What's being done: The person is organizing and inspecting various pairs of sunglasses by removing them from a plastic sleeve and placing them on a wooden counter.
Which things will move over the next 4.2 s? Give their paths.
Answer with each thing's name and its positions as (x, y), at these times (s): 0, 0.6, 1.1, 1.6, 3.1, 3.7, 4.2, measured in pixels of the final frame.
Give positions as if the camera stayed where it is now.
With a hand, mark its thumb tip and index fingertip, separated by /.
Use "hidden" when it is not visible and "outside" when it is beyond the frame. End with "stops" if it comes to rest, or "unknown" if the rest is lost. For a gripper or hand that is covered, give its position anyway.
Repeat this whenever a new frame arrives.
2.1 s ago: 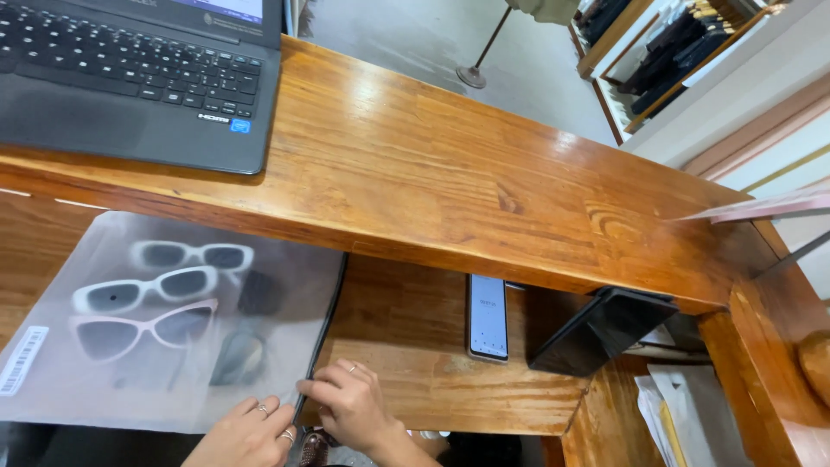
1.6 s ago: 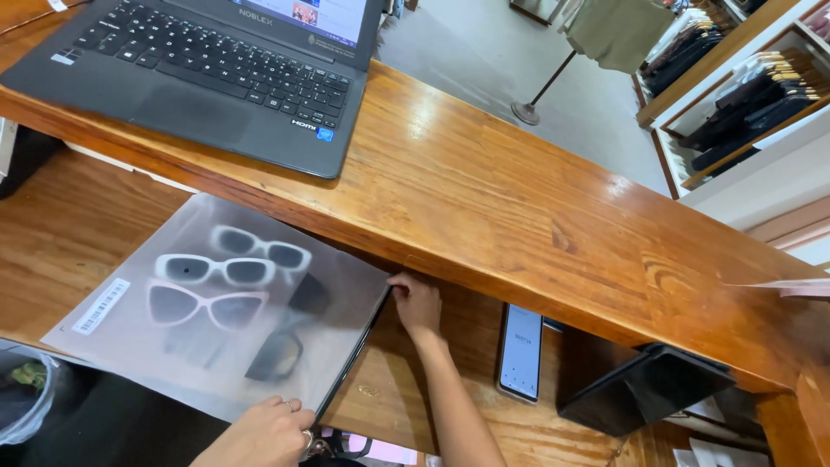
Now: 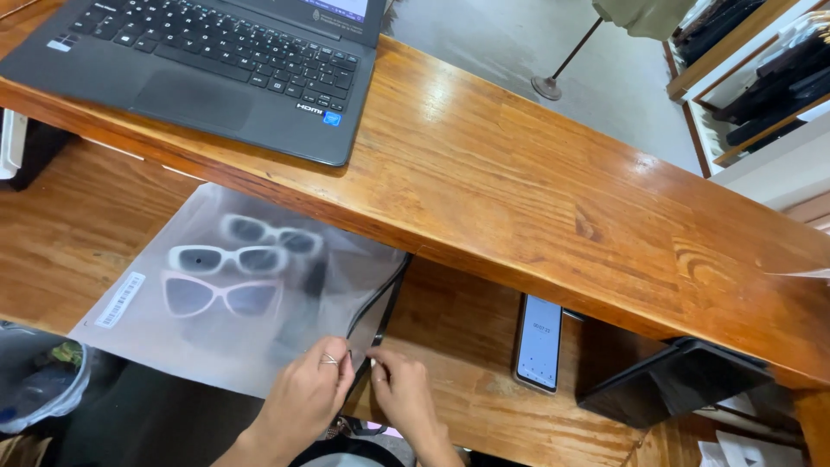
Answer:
black sunglasses: (305, 305) (305, 312) (317, 331) (466, 304) (457, 289) stops
left hand: (347, 361)/(343, 358) (342, 390)/(351, 391) (341, 370)/(346, 361) (339, 356)/(341, 335) (360, 355)/(367, 311) (355, 355)/(371, 322) (351, 361)/(364, 331)
right hand: (380, 369)/(365, 357) (300, 286)/(341, 279) (356, 308)/(355, 297) (502, 320)/(514, 311) (424, 330)/(418, 321) (353, 334)/(349, 338) (293, 299)/(285, 280)

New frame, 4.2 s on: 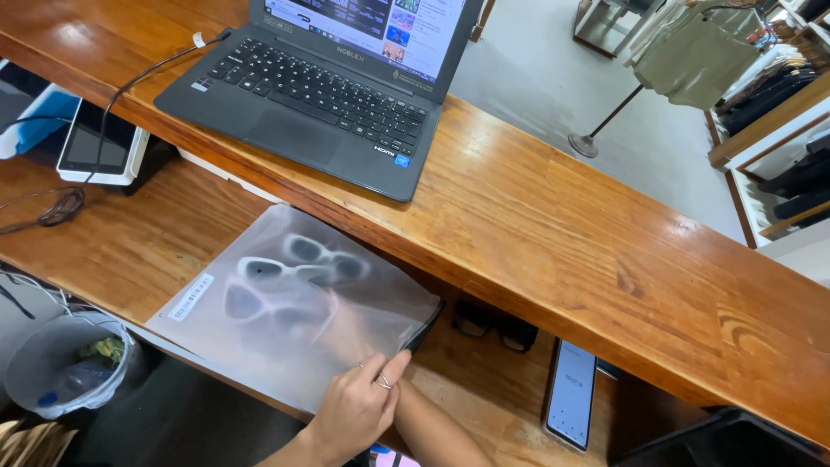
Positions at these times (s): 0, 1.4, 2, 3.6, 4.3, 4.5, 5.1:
translucent plastic zip sleeve: (298, 309) (281, 312) (281, 312) (286, 314) stops
pink cat-eye sunglasses: (268, 310) (485, 380) (490, 342) stops
white rectangular sunglasses: (285, 272) (285, 272) (285, 272) (285, 272) (285, 272) (279, 284) (397, 356)
left hand: (390, 379)/(406, 351) (440, 351)/(439, 345) (459, 312)/(449, 305) (378, 388)/(385, 373) (380, 386)/(397, 381) (379, 382)/(398, 371) (362, 375)/(380, 363)
right hand: (330, 316)/(325, 298) (517, 390)/(526, 383) (512, 351)/(528, 348) (475, 356)/(475, 338) (328, 298)/(326, 268) (326, 308)/(311, 270) (413, 393)/(429, 361)

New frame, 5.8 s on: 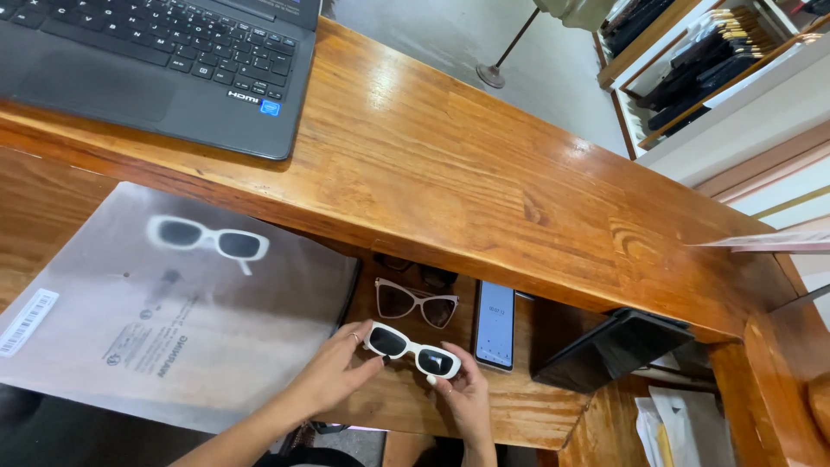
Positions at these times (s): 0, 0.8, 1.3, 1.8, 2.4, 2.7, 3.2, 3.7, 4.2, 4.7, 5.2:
white rectangular sunglasses: (412, 350) (404, 330) (399, 330) (400, 314) (407, 319) stops
white rectangular sunglasses: (209, 239) (209, 239) (209, 239) (209, 239) (209, 239) (205, 233) (251, 305) (398, 373) (394, 361) stops
left hand: (382, 358)/(375, 320) (369, 359)/(354, 315) (335, 382)/(332, 362) (310, 385)/(321, 368) (299, 378)/(309, 339) (287, 382)/(309, 351) (275, 375)/(294, 343) (346, 382)/(347, 334) (359, 371)/(364, 332) (361, 379)/(364, 330) (357, 380)/(351, 329)
right hand: (430, 376)/(444, 344) (426, 351)/(437, 320) (396, 332)/(402, 311) (398, 319)/(405, 297) (304, 302)/(297, 286) (268, 274)/(248, 245) (286, 328)/(266, 302) (414, 401)/(422, 368) (410, 382)/(416, 355) (417, 381)/(430, 349) (442, 379)/(451, 356)

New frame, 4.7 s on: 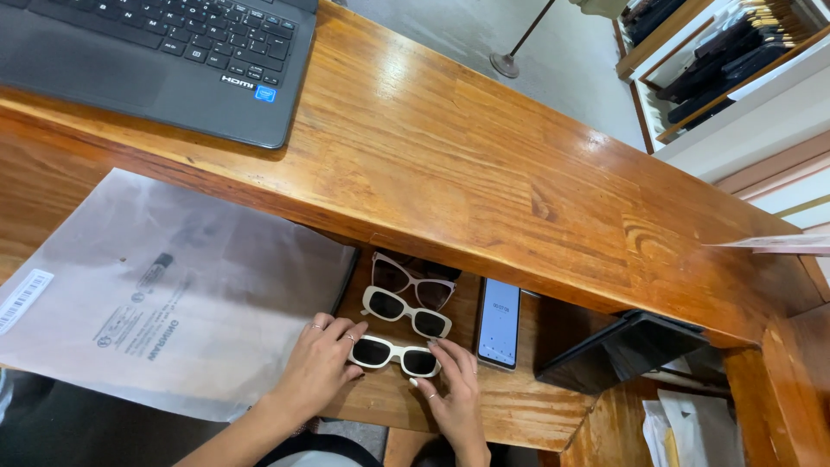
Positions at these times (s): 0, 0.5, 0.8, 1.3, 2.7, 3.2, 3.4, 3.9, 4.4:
white rectangular sunglasses: (396, 355) (395, 354) (395, 353) (397, 354) (372, 351) (250, 270) (207, 244) (181, 225) (181, 225)
left hand: (360, 372)/(363, 322) (356, 373)/(350, 322) (356, 371)/(348, 322) (360, 365)/(364, 333) (288, 369)/(304, 328) (287, 380)/(314, 350) (277, 394)/(314, 359) (278, 378)/(307, 348) (352, 365)/(358, 323)
right hand: (416, 376)/(430, 344) (442, 375)/(452, 351) (459, 370)/(465, 358) (431, 366)/(439, 360) (418, 371)/(420, 352) (292, 294)/(299, 277) (243, 272)/(289, 272) (268, 282)/(271, 249) (452, 344)/(463, 331)

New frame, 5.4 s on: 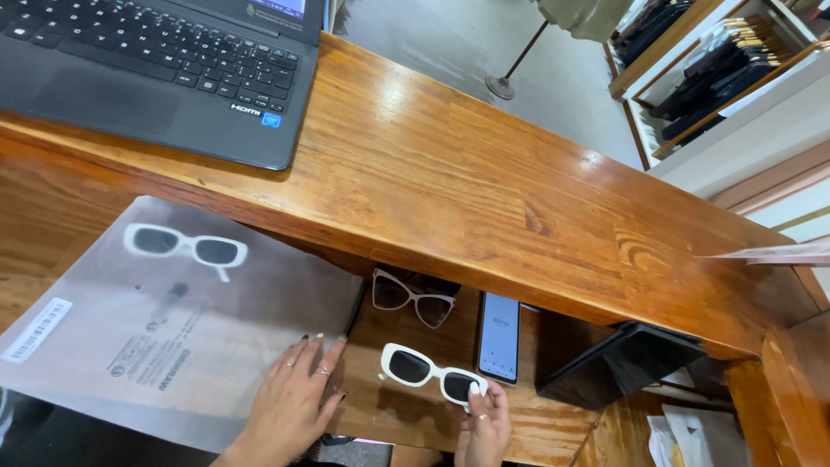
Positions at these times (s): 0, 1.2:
white rectangular sunglasses: (434, 375) (257, 315)
left hand: (338, 395)/(341, 340) (293, 402)/(315, 356)
right hand: (473, 391)/(481, 381) (317, 339)/(311, 319)

